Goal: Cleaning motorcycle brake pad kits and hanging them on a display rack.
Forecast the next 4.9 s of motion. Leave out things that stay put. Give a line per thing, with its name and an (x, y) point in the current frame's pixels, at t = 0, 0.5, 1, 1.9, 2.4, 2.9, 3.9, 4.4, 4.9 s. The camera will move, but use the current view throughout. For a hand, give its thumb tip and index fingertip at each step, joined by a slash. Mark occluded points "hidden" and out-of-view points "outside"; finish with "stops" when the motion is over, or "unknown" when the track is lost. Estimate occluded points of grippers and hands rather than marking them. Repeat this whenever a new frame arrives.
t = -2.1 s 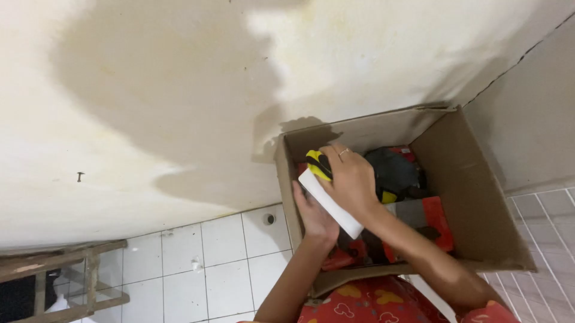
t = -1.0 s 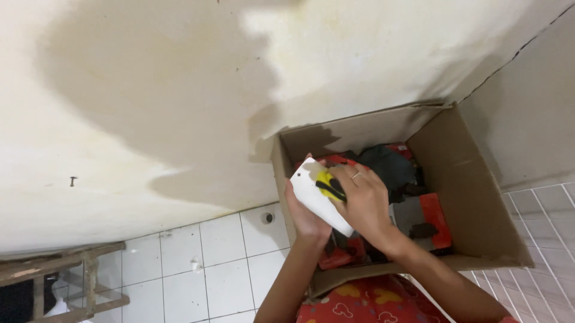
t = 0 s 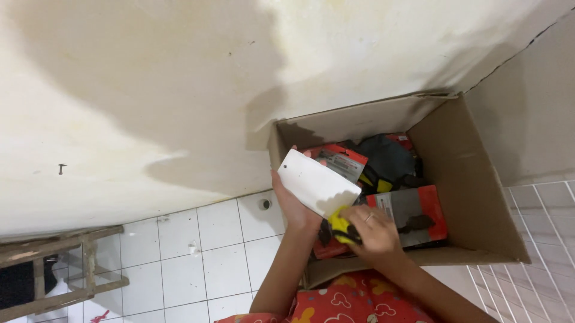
yellow and black cloth: (344, 225) (380, 208) (353, 237) (346, 185) (350, 165) (338, 167) (350, 229) (365, 194) (349, 176)
blister pack of springs: (318, 186) (320, 191) (322, 191) (333, 195) (339, 198) (335, 196) (323, 182) (322, 177) (347, 198)
left hand: (269, 171)/(291, 149) (279, 168)/(298, 153) (283, 174)/(310, 147) (307, 167)/(329, 144) (322, 156)/(330, 150) (300, 163)/(334, 148) (281, 164)/(296, 139) (277, 156)/(303, 131) (322, 165)/(345, 159)
right hand: (333, 234)/(340, 212) (370, 202)/(371, 194) (340, 239)/(348, 227) (343, 191)/(340, 170) (348, 175)/(350, 153) (334, 179)/(339, 155) (340, 231)/(342, 222) (361, 191)/(361, 179) (352, 178)/(341, 161)

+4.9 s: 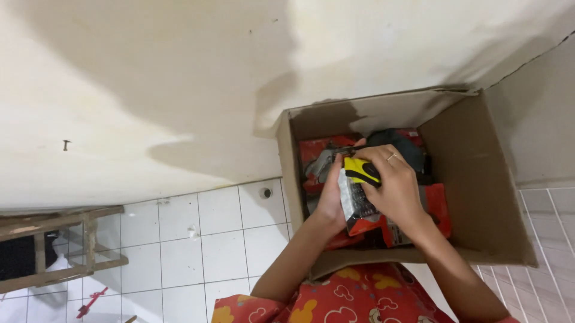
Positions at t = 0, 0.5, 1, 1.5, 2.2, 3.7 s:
yellow and black cloth: (362, 171) (378, 206) (382, 175) (319, 173) (357, 148) (344, 211)
blister pack of springs: (358, 194) (335, 177) (334, 176) (340, 163) (348, 185) (320, 170)
left hand: (334, 159)/(358, 154) (298, 154)/(320, 128) (294, 156)/(312, 131) (302, 161)/(331, 135) (320, 139)/(351, 139) (285, 155)/(299, 127)
right hand: (365, 174)/(355, 155) (372, 213)/(382, 190) (375, 176)/(388, 157) (338, 164)/(345, 138) (360, 162)/(355, 146) (351, 220)/(349, 198)

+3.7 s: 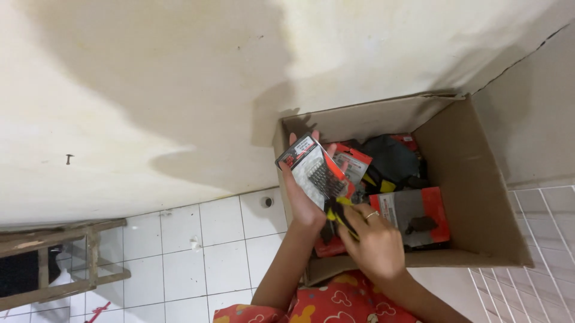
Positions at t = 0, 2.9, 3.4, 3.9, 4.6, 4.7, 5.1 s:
blister pack of springs: (315, 175) hidden hidden outside outside outside outside

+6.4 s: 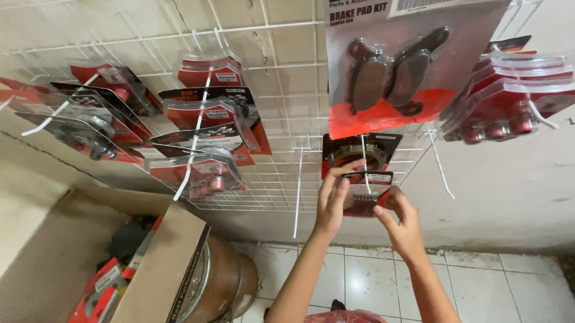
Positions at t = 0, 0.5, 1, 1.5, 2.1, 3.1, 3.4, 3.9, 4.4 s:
blister pack of springs: (366, 194) (359, 187) (371, 227) (363, 206) (365, 198) (356, 187) (356, 170) (385, 168) (385, 168)
left hand: (349, 181)/(359, 173) (326, 178)/(365, 178) (351, 173)/(362, 173) (339, 188)/(362, 167) (347, 170)/(367, 145) (343, 165)/(364, 143) (346, 158)/(346, 149) (363, 176)/(348, 154) outside
right hand: (375, 207)/(379, 197) (370, 186)/(370, 184) (379, 208)/(379, 209) (362, 179)/(362, 180) (367, 171)/(366, 170) (357, 166)/(357, 164) (359, 156)/(364, 154) (403, 168)/(421, 161) (295, 258)/(301, 253)

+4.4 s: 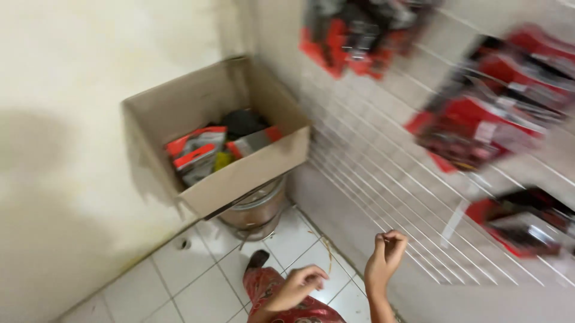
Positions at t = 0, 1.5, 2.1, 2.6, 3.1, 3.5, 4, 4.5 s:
yellow and black cloth: (222, 161) (217, 211) (223, 204) (256, 157) (226, 223) (235, 228) (245, 222) (230, 196)
red and grey brake pad pack: (199, 146) (199, 146) (193, 165) (223, 147) (222, 142) stops
red and grey brake pad pack: hidden hidden hidden (167, 157) (167, 157) (165, 148) (118, 111) (118, 111)
small pack with black round part: hidden hidden hidden (130, 161) (130, 161) (130, 161) (124, 159) (22, 54)
left hand: (323, 280)/(328, 278) (150, 187)/(157, 185) (145, 187)/(154, 188) (146, 185)/(156, 186) (146, 186)/(155, 187) (146, 186)/(155, 187) (145, 185)/(153, 185) (139, 175)/(166, 164)
right hand: (381, 239)/(386, 236) (208, 197)/(201, 196) (207, 186)/(206, 185) (247, 139)/(245, 131) (200, 210)/(199, 213) (201, 217)/(209, 216) (214, 211)/(220, 210) (204, 173)/(208, 174)

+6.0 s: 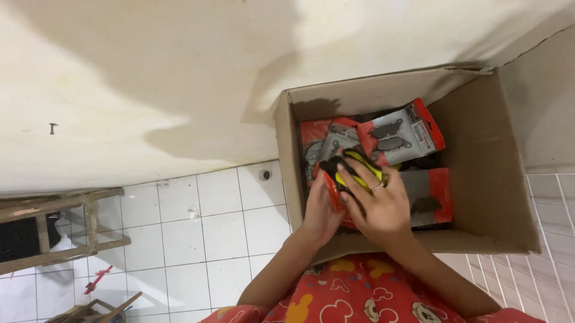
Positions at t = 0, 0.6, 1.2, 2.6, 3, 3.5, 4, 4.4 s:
yellow and black cloth: (356, 172) (362, 178) (349, 202) (338, 188) (364, 165) (347, 192) (386, 188) (362, 214)
small pack with black round part: (334, 184) (342, 188) (350, 181) (342, 199) (347, 220) (336, 205) (318, 197) (330, 189)
left hand: (320, 167)/(345, 159) (316, 164)/(336, 153) (305, 154)/(335, 137) (316, 153)/(361, 134) (324, 156)/(354, 133) (328, 153)/(358, 128) (295, 156)/(328, 127) (297, 155)/(331, 125)
right hand: (349, 189)/(339, 169) (362, 195)/(356, 169) (349, 214)/(351, 193) (343, 200)/(337, 184) (364, 170)/(359, 161) (347, 193)/(345, 186) (377, 193)/(375, 180) (355, 217)/(350, 200)

